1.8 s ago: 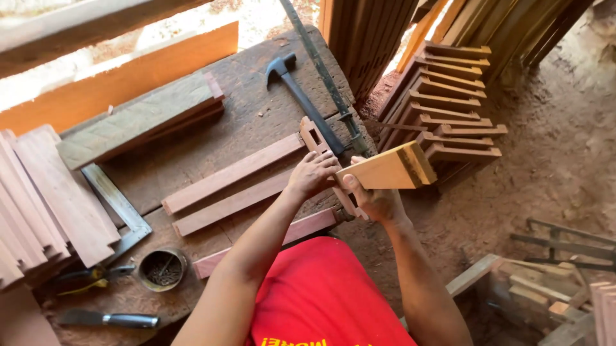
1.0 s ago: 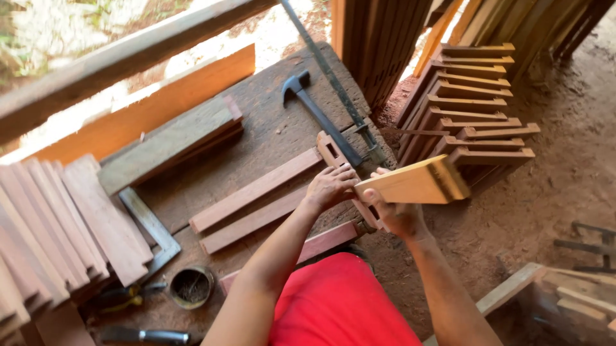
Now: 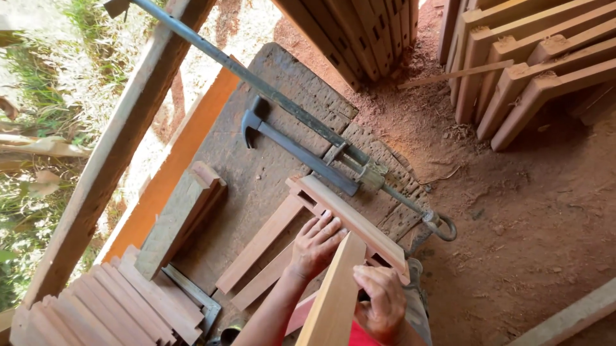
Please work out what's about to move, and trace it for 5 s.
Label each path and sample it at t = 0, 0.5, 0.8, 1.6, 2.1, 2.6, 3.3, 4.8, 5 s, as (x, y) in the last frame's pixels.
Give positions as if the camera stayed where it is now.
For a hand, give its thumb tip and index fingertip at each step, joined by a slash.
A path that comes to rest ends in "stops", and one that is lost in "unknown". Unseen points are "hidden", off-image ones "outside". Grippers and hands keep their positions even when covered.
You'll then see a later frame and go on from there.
pale yellow wooden rail with tenons: (332, 298) (335, 297) (334, 308) (417, 242) (420, 231) (420, 229) (412, 251) (352, 316) (353, 314)
wooden piece with mortise slots: (348, 226) (349, 227) (352, 226) (345, 208) (351, 204) (349, 203) (336, 206) (348, 219) (347, 220)
left hand: (344, 241)/(346, 230) (342, 241)/(346, 234) (343, 241)/(349, 234) (345, 223)/(344, 216) (348, 218)/(346, 214) (346, 216)/(345, 211) (346, 228)/(342, 218) (345, 236)/(353, 229) (347, 236)/(353, 229)
right hand: (339, 295)/(356, 275) (339, 297)/(355, 276) (341, 298)/(356, 272) (353, 253)/(366, 237) (353, 249)/(366, 245) (351, 249)/(365, 246) (351, 252)/(365, 238) (371, 249)/(372, 241) (371, 248)/(370, 240)

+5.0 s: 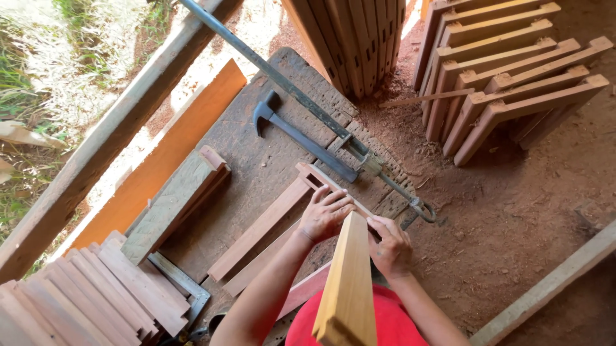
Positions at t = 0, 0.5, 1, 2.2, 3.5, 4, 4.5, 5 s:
pale yellow wooden rail with tenons: (347, 284) (374, 249) (502, 244) (531, 213) (413, 225) (347, 287) (348, 278) (387, 261)
wooden piece with mortise slots: (346, 202) (340, 187) (341, 210) (348, 188) (333, 197) (343, 203) (339, 203) (331, 204)
left hand: (347, 214)/(354, 208) (354, 215)/(355, 198) (338, 223)/(346, 212) (331, 257)/(352, 243) (351, 212)/(353, 193) (345, 221)/(351, 208) (340, 218)/(344, 199) (345, 226)/(346, 207)
right hand: (365, 227)/(366, 219) (352, 289)/(376, 213) (503, 265)/(492, 244) (378, 303)/(390, 278) (338, 227)/(352, 209) (364, 244)/(378, 218) (345, 261)/(366, 230) (350, 242)/(356, 226)

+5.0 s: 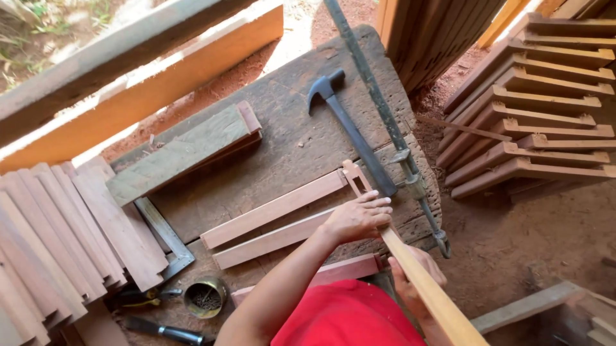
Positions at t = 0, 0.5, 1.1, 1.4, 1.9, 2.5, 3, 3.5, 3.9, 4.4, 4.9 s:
pale yellow wooden rail with tenons: (430, 290) (470, 303) (464, 237) (501, 282) (315, 292) (303, 247) (305, 247) (306, 247) (306, 253) (295, 257) (295, 257)
pink wooden rail with tenons: (322, 276) (322, 276) (322, 276) (322, 276) (322, 276) (312, 268) (321, 274) (403, 303) outside (597, 270) (587, 258)
wooden piece with mortise slots: (373, 211) (376, 213) (382, 218) (382, 218) (382, 218) (382, 218) (382, 218) (382, 218) (382, 218) (374, 199) (374, 195)
left hand: (379, 236)/(386, 219) (381, 230)/(397, 215) (299, 273)/(291, 264) outside (293, 301)/(295, 288) (288, 279)/(286, 255) (287, 278)/(286, 255) (285, 273)/(291, 250) (304, 277)/(296, 251) (383, 229)/(397, 205) (392, 233)/(399, 201)
right hand: (393, 259)/(406, 246) (383, 256)/(407, 243) (406, 258)/(428, 258) (409, 303)/(434, 311) (314, 321)/(315, 312) (354, 277)/(343, 258) (363, 283)/(363, 274) (424, 322)/(440, 311) outside (436, 260)/(458, 250) (433, 248)/(451, 238)

